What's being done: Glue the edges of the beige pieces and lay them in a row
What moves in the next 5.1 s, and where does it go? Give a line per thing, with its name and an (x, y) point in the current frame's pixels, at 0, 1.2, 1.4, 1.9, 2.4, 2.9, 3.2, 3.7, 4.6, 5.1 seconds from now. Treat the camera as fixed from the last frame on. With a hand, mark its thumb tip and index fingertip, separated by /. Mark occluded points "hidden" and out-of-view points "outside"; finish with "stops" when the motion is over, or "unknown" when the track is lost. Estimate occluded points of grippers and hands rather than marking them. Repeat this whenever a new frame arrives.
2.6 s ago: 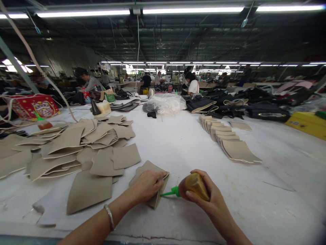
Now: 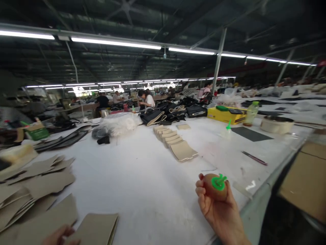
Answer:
glue bottle with green nozzle: (215, 186) hidden hidden hidden (122, 227) (104, 232) (86, 239) outside (88, 233) outside
folded beige piece: (94, 232) (189, 158) stops
folded beige piece: (51, 219) (51, 219) (51, 219) outside outside outside outside outside outside outside
left hand: (83, 228)/(78, 233) (193, 167)/(196, 174) (148, 186)/(144, 178) outside outside outside outside outside outside outside

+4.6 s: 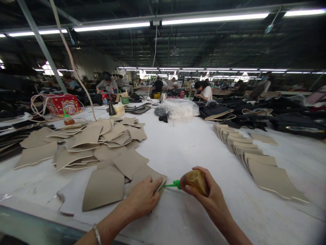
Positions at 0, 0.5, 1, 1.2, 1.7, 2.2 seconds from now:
glue bottle with green nozzle: (193, 183) (191, 198) (196, 197) (196, 195) (197, 190) (198, 187)
folded beige piece: (146, 183) (151, 186) (153, 186) (154, 185) (155, 186) (155, 183)
right hand: (187, 187)/(193, 173) (189, 201)/(192, 182) (192, 205)/(195, 183) (193, 205)/(196, 182) (193, 199)/(196, 178) (193, 191)/(199, 173)

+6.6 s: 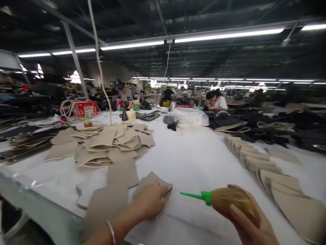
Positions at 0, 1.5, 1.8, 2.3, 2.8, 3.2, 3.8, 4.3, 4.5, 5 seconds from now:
glue bottle with green nozzle: (230, 204) (194, 190) (195, 190) (193, 201) (194, 204) (193, 207) (200, 190) (201, 187) (198, 196) (209, 201)
folded beige piece: (153, 191) (151, 185) (151, 185) (153, 187) (155, 189) (158, 188) (161, 187) stops
left hand: (160, 197)/(169, 192) (160, 195)/(167, 191) (161, 195)/(167, 193) (163, 196)/(168, 188) (165, 196)/(168, 189) (166, 197)/(170, 188) (167, 195)/(172, 188) stops
right hand: (230, 203)/(231, 188) (189, 191)/(196, 178) (190, 191)/(198, 180) (190, 199)/(196, 187) (191, 206)/(196, 191) (192, 210)/(195, 192) (195, 193)/(201, 180) (196, 191)/(203, 180) (195, 196)/(200, 185) (209, 197)/(204, 194)

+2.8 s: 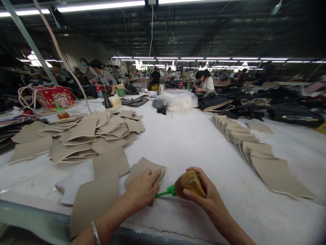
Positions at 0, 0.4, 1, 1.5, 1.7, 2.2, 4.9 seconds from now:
glue bottle with green nozzle: (188, 185) (188, 188) (193, 169) (194, 167) (192, 175) (202, 179) hidden
folded beige piece: (95, 202) (95, 202) (95, 202) (95, 202) (95, 202) (95, 202) (92, 194)
left hand: (158, 180)/(161, 172) (159, 181)/(163, 172) (160, 179)/(165, 171) (159, 177)/(165, 170) (160, 177)/(165, 170) (159, 178)/(165, 170) (96, 204)/(94, 186)
right hand: (186, 188)/(189, 172) (186, 191)/(188, 173) (189, 173)/(194, 159) (190, 171)/(196, 160) (189, 177)/(193, 164) (203, 176)/(198, 172) unknown

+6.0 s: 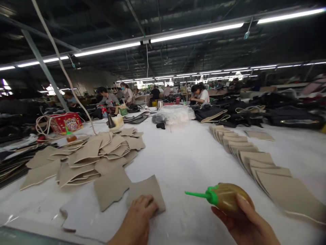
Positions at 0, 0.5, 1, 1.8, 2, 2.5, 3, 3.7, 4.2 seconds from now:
glue bottle with green nozzle: (229, 199) (203, 192) (195, 188) (171, 185) (173, 183) (177, 183) (176, 182) (173, 194) (174, 193)
folded beige piece: (147, 195) (142, 195) (139, 188) (134, 186) (134, 186) (136, 187) (135, 188) (137, 190) (138, 189)
left hand: (145, 224)/(157, 209) (155, 204)/(154, 195) (146, 196)/(153, 193) (147, 191)/(155, 185) (148, 191)/(154, 188) (149, 192)/(156, 186) (147, 193)/(156, 184) (149, 193)/(155, 183) (150, 193)/(155, 182)
right hand: (236, 192)/(225, 186) (203, 190)/(204, 179) (193, 187)/(198, 175) (166, 189)/(171, 173) (168, 185)/(174, 171) (171, 184)/(178, 171) (171, 185)/(179, 174) (168, 196)/(175, 182) (170, 198)/(175, 183)

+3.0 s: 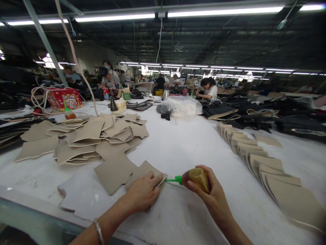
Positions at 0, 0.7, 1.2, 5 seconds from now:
glue bottle with green nozzle: (195, 180) (191, 194) (192, 193) hidden
folded beige piece: (146, 180) (147, 182) (147, 182) (316, 215)
folded beige piece: (115, 172) (115, 172) (115, 172) (155, 192)
left hand: (157, 186)/(165, 177) (159, 186)/(164, 176) (160, 186)/(164, 175) (143, 190)/(156, 198)
right hand: (190, 183)/(196, 171) (187, 196)/(192, 180) (188, 199)/(192, 181) unknown

